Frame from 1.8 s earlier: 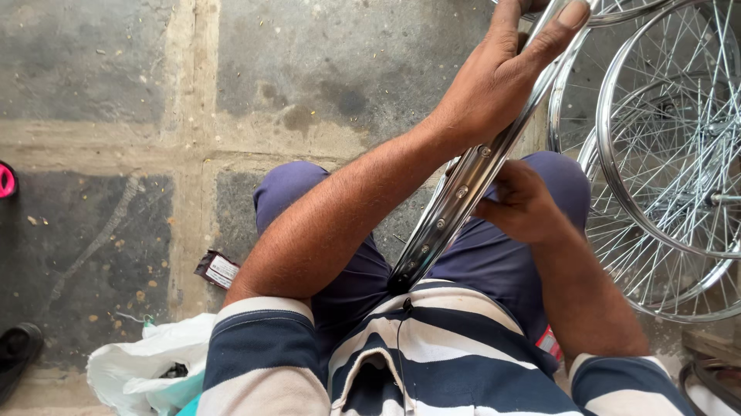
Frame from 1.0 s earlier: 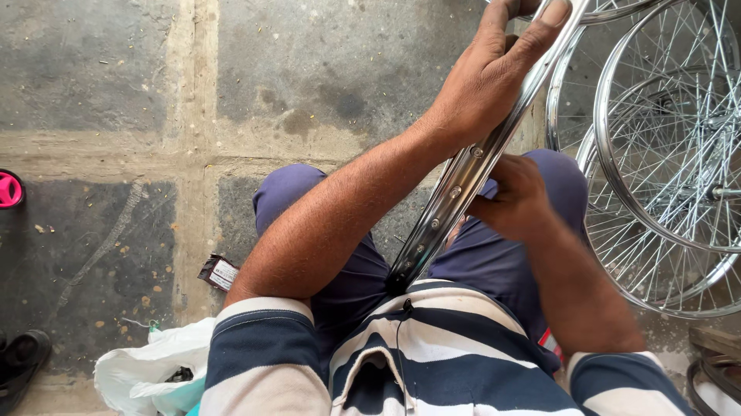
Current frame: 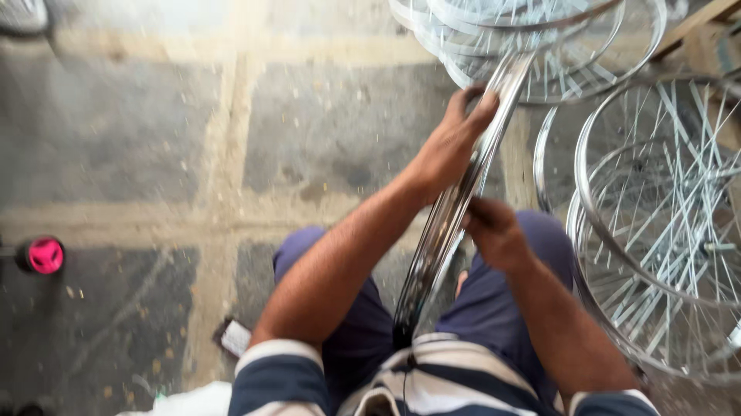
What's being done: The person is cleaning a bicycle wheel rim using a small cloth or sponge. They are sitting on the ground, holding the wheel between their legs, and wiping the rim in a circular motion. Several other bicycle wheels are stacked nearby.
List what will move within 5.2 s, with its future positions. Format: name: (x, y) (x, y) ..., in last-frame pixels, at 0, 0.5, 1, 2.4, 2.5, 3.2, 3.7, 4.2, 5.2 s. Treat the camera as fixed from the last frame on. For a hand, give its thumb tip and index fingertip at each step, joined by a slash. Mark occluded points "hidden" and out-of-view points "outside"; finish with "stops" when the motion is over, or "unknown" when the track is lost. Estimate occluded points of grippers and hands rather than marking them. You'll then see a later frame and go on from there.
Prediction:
left hand: (488, 101)/(480, 88) (489, 108)/(473, 92) (512, 120)/(481, 86) (490, 101)/(480, 75) (497, 104)/(480, 77) (470, 101)/(477, 105) (479, 108)/(479, 85) (478, 121)/(478, 77) (471, 127)/(473, 84)
right hand: (459, 224)/(456, 208) (449, 240)/(449, 222) (458, 244)/(442, 216) (458, 242)/(459, 231) (459, 251)/(459, 238) (469, 223)/(462, 214) (432, 237)/(436, 204) (446, 251)/(436, 223) (430, 253)/(425, 221)

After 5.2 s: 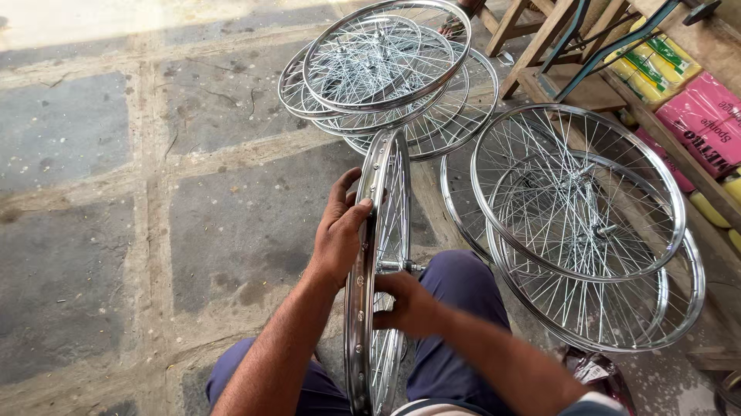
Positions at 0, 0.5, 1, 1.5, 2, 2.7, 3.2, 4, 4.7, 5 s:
chrome spoked bicycle wheel: (380, 266) (378, 263) (382, 275) (379, 262) (369, 267) (374, 274) (358, 265) (359, 257) (362, 258) (365, 254)
left hand: (365, 203)/(358, 169) (369, 202)/(364, 167) (389, 195)/(377, 164) (370, 194)/(369, 171) (347, 169)/(352, 154) (345, 196)/(367, 174) (341, 210)/(348, 164) (326, 185)/(343, 173) (326, 184)/(344, 171) (363, 206)/(328, 173)
right hand: (372, 321)/(358, 293) (386, 316)/(365, 295) (374, 327)/(358, 315) (394, 317)/(365, 297) (363, 302)/(350, 296) (387, 316)/(371, 287) (367, 295)/(359, 275) (362, 292)/(348, 270) (348, 300)/(348, 274) (357, 289)/(364, 262)

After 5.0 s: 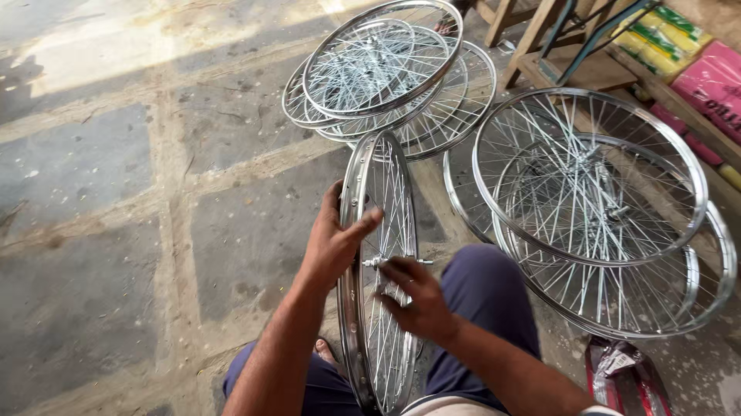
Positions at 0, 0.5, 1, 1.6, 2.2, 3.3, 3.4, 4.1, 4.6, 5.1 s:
chrome spoked bicycle wheel: (382, 263) (359, 227) (337, 222) (351, 246) (349, 232) (345, 248) (346, 248) (345, 234) (355, 227) (353, 238)
small metal spoke key: hidden (465, 237) (482, 241) (468, 236) hidden (466, 314) (457, 294) (468, 334) (621, 227) (565, 228)
left hand: (375, 215)/(341, 185) (365, 207)/(344, 151) (305, 163)/(311, 147) (344, 255)/(310, 202) (351, 257)/(308, 211) (344, 266)/(296, 223) (346, 264)/(300, 220) (340, 246)/(299, 198) (351, 241)/(311, 195) (355, 241)/(310, 196)
right hand: (379, 298)/(383, 271) (458, 249)/(472, 234) (475, 251)/(490, 235) (479, 236)/(486, 226) (526, 316)/(502, 304) (468, 330)/(468, 313) (449, 308)/(461, 294) (471, 344)/(470, 335) (607, 240)/(626, 229) (559, 238)/(574, 228)

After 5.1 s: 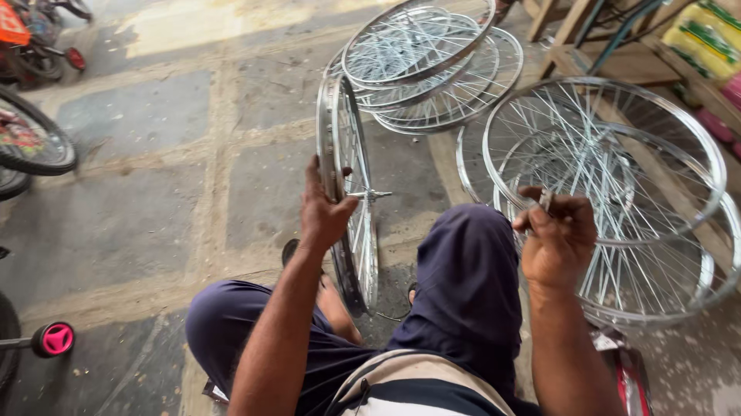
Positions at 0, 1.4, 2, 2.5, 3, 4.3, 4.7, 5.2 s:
chrome spoked bicycle wheel: (348, 196) (338, 197) (322, 188) (329, 190) (340, 185) (346, 188) (340, 201) (337, 194)
small metal spoke key: (545, 200) (431, 165) (387, 183) (342, 206) (356, 211) (364, 218) hidden hidden
left hand: (349, 199)/(314, 151) (333, 233)/(298, 191) (333, 232)/(303, 184) (327, 243)/(303, 179) (344, 241)/(304, 187) (365, 257)/(320, 195) (348, 248)/(310, 198) (338, 254)/(296, 212)
right hand: (538, 210)/(554, 201) (439, 163)/(439, 163) (391, 190)/(394, 184) (342, 224)/(346, 207) (342, 225)/(338, 211) (338, 235)/(328, 224) (348, 238)/(332, 224) (332, 241)/(327, 218)

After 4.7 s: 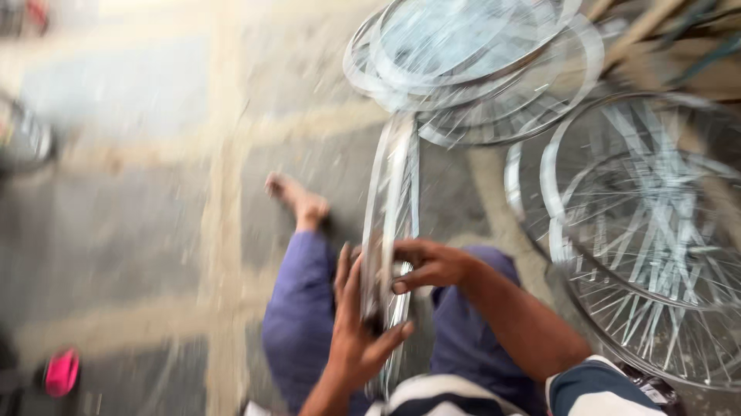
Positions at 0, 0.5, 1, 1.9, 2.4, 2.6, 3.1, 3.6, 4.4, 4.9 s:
chrome spoked bicycle wheel: (391, 248) (388, 242) (391, 243) (403, 236) (403, 239) (400, 237) (403, 236) (403, 235) (393, 239) (386, 240)
small metal spoke key: hidden hidden hidden (418, 276) (420, 277) (421, 277) (424, 259) (420, 274) hidden hidden
left hand: (412, 324)/(359, 253) (398, 329)/(338, 261) (400, 331)/(343, 265) (424, 328)/(372, 256) (430, 331)/(377, 258) (424, 328)/(366, 253) (404, 331)/(370, 269) (408, 339)/(361, 278) (406, 334)/(351, 268) (397, 329)/(343, 267)
right hand: (397, 287)/(375, 266) (383, 297)/(377, 272) (370, 290)/(372, 278) (391, 272)/(406, 265) (413, 285)/(394, 262) (398, 276)/(399, 253) (418, 273)/(415, 252) (386, 269)/(397, 250) (380, 288)/(379, 273) (389, 293)/(367, 287)

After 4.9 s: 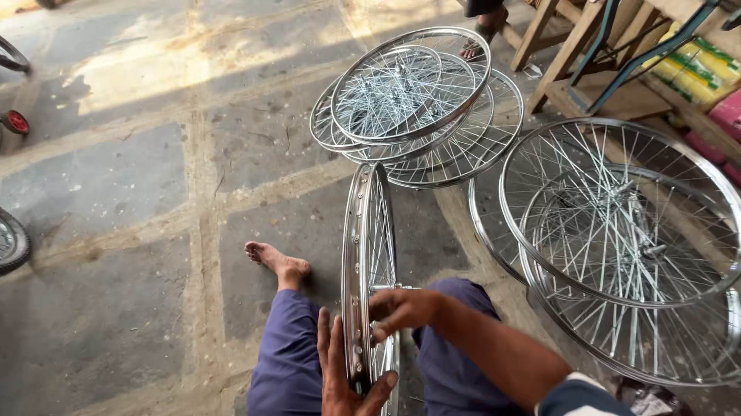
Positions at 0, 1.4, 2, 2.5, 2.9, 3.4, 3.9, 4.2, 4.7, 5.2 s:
chrome spoked bicycle wheel: (369, 287) (384, 280) (380, 293) (378, 280) (380, 280) (367, 285) (379, 282) (383, 275) (386, 276) (378, 275)
small metal spoke key: hidden hidden hidden hidden hidden (391, 310) (400, 312) (406, 313) (415, 316) hidden
left hand: (390, 372)/(332, 319) (418, 375)/(360, 315) (398, 332)/(348, 266) (406, 367)/(351, 304) (401, 362)/(335, 302) (400, 361)/(333, 306) (412, 363)/(341, 299) (419, 360)/(336, 300) (420, 365)/(343, 300) (420, 359)/(342, 298)
right hand: (379, 338)/(358, 336) (380, 332)/(370, 308) (406, 328)/(390, 320) (404, 298)/(393, 293) (393, 327)/(399, 305) (397, 337)/(366, 318) (418, 313)/(393, 288) (381, 315)/(379, 299) (387, 321)/(407, 314) (381, 307)/(385, 291)

